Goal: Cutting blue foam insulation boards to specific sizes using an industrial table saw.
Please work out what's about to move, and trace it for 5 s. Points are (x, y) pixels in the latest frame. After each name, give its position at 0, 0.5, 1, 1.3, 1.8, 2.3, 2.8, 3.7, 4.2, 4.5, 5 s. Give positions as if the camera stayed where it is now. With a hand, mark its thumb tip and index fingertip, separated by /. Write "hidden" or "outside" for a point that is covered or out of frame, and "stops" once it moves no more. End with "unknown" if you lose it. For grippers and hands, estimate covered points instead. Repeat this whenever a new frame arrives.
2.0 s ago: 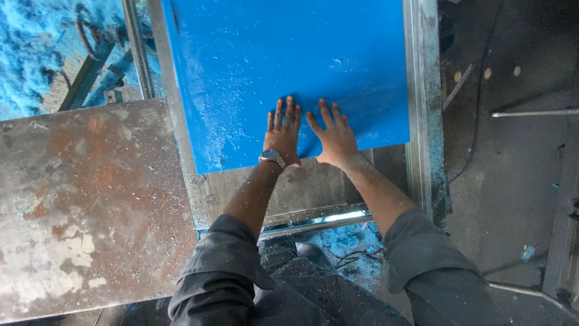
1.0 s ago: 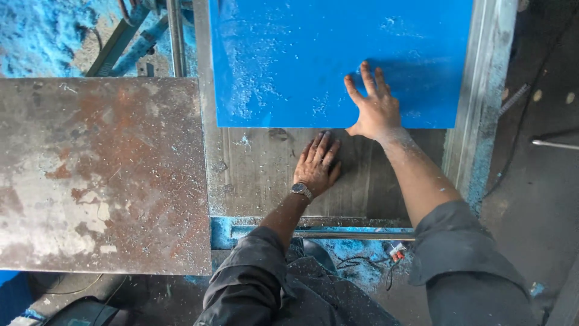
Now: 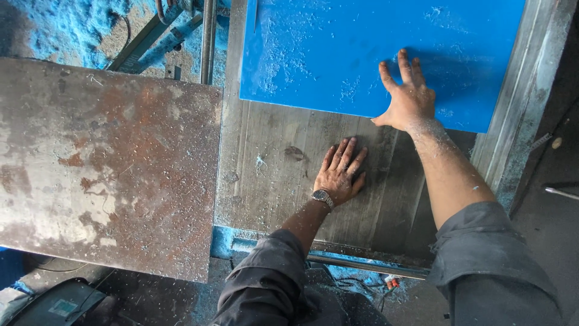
wide blue board: (380, 50) (383, 34) (385, 21) (386, 13) outside (377, 4) stops
left hand: (364, 176)/(364, 148) (364, 175)/(365, 147) (363, 175)/(363, 147) (358, 175)/(359, 147) (350, 180)/(353, 153) (348, 191)/(349, 161) (352, 206)/(353, 180) (498, 322)/(499, 308) (498, 313)/(497, 301) (492, 303)/(489, 283) (316, 285)/(318, 276)
right hand: (374, 124)/(382, 63) (379, 103)/(388, 40) (384, 81)/(392, 17) (384, 68)/(394, 3) (394, 23)/outside (383, 48)/(396, 21) (355, 236)/(369, 222) (453, 254)/(446, 252) (436, 242)/(441, 241) (459, 258)/(457, 254) (422, 311)/(428, 303)

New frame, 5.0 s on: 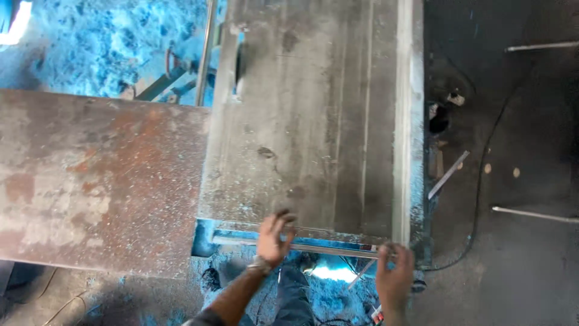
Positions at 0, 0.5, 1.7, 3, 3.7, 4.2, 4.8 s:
rusty metal sliding table: (95, 181) (59, 173) (67, 99) (42, 134) (59, 115) (50, 125) (46, 155)
left hand: (292, 228)/(293, 217) (129, 253)/(88, 230) (105, 174)/(108, 155) (41, 202)/(43, 189) (56, 158)/(70, 156) (53, 178)/(66, 177) (53, 216)/(67, 214)
right hand: (382, 248)/(389, 245) (172, 286)/(191, 290) (104, 249)/(116, 248) (97, 287)/(108, 290) (115, 283)/(123, 287) (125, 289)/(131, 295) (133, 284)/(137, 292)

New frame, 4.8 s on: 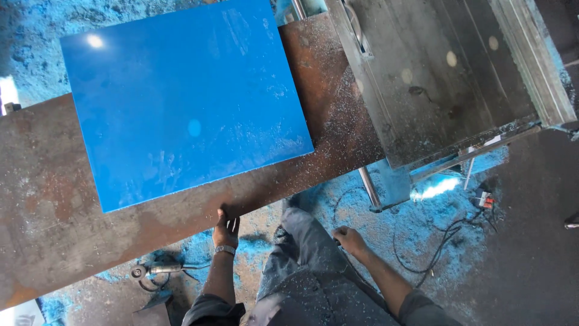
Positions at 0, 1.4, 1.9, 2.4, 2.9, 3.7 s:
wide blue board: (187, 104) (264, 127) (275, 145) (275, 169) (277, 163) (271, 181)
rusty metal sliding table: (176, 154) (244, 150) stops
left hand: (219, 212)/(223, 208) (209, 222)/(192, 229) (194, 220)/(172, 227) unknown
right hand: (333, 231)/(336, 239) (370, 168)/(376, 169) (371, 178)/(398, 183) (384, 200)/(393, 212) (396, 189)/(389, 198) (396, 189)/(393, 198)

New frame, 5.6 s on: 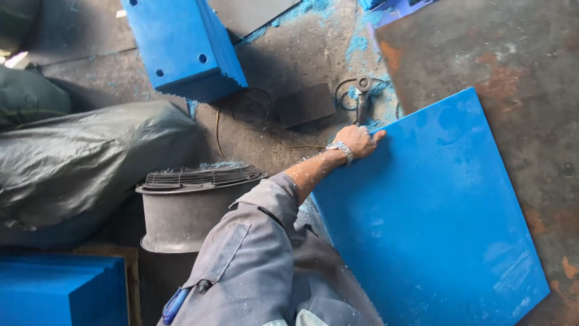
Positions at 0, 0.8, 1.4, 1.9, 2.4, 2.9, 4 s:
wide blue board: (430, 226) (253, 154) (185, 153) (157, 141) (147, 122) (151, 114) (169, 193)
left hand: (383, 132)/(361, 143) (198, 149)/(203, 167) (137, 170)/(145, 186) (128, 164)/(127, 179) (126, 159)/(124, 171) (129, 145)/(128, 151) (305, 249)/(299, 245)

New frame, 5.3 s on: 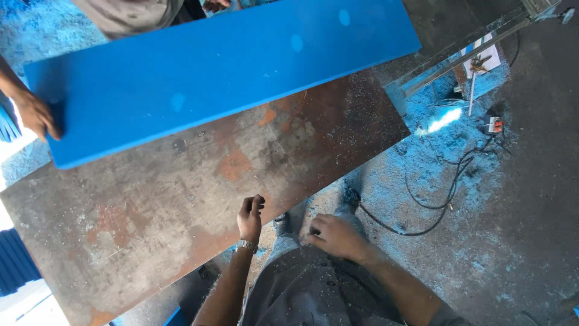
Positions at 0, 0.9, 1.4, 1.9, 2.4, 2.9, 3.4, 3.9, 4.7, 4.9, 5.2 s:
long narrow blue board: (231, 74) (231, 74) (396, 55) (398, 59) (392, 69) (395, 69) (435, 20) (357, 41) stops
left hand: (254, 196)/(259, 199) (307, 125)/(298, 129) (275, 94)/(245, 106) (279, 96)/(259, 112) (278, 89)/(268, 101) (282, 90)/(268, 104) (368, 43)/(354, 31) outside outside outside outside
right hand: (308, 240)/(312, 231) (461, 81)/(457, 91) (517, 21)/(512, 37) (521, 12)/(518, 28) (520, 15)/(519, 29) (523, 14)/(519, 30) (533, 24)/(529, 33) (553, 81)/(548, 92) (546, 3)/(518, 21) (527, 11)/(504, 25) outside/(544, 12)

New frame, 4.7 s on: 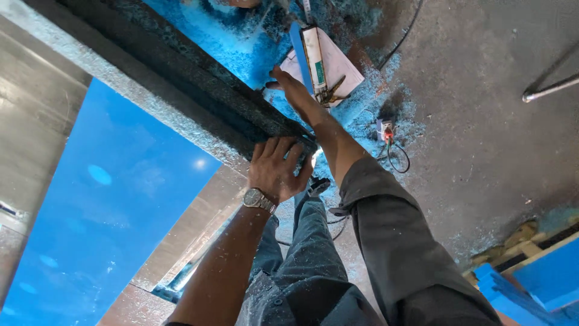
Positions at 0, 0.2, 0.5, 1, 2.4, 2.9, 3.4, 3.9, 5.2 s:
long narrow blue board: (104, 213) (104, 213) (104, 213) (104, 213) (87, 215) (88, 206) (83, 194) (74, 209) (52, 180)
rusty metal sliding table: (118, 310) (118, 310) (118, 310) (118, 310) (62, 293) (60, 292) (54, 295) (56, 276) (34, 279)
left hand: (306, 159)/(299, 145) (303, 156)/(296, 148) (325, 152)/(314, 126) (310, 293)/(320, 281) (89, 304)/(36, 298) (93, 295)/(38, 286) (93, 292)/(38, 284) (83, 294)/(27, 286) (69, 282)/(4, 274)
right hand: (275, 67)/(272, 71) (268, 68)/(264, 75) (293, 59)/(289, 61) (151, 213)/(149, 205) (147, 204)/(107, 181) (150, 200)/(112, 178) (159, 184)/(119, 160) (147, 184)/(103, 162) (133, 166)/(82, 142)

